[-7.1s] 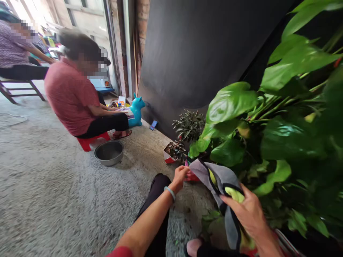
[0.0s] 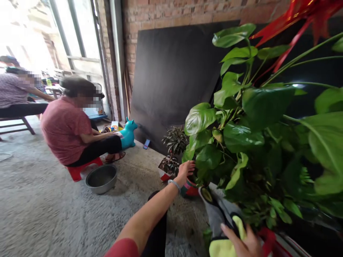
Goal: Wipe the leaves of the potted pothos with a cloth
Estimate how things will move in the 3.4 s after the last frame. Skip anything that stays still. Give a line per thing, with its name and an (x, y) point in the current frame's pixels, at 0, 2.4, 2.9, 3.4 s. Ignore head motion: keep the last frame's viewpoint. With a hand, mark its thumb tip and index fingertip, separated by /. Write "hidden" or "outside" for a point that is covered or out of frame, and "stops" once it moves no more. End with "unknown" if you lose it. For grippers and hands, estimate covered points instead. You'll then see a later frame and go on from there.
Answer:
gray and yellow cloth: (222, 221) (256, 194) (237, 197) (240, 217)
right hand: (226, 220)/(235, 221) (267, 193)/(264, 191) (249, 196)/(249, 197) (243, 209)/(248, 215)

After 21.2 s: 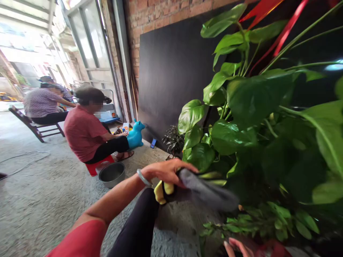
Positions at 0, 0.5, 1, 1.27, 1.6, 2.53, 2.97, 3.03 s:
gray and yellow cloth: (196, 190) (212, 177) (259, 195) (251, 165) (280, 147) (245, 189) (233, 198) (250, 181)
left hand: (186, 188)/(199, 174) (212, 172)/(222, 157) (260, 183)/(283, 171) (256, 168)/(274, 152) (274, 149)/(295, 125) (244, 185)/(257, 167) (230, 190)/(252, 178) (238, 177)/(262, 160)

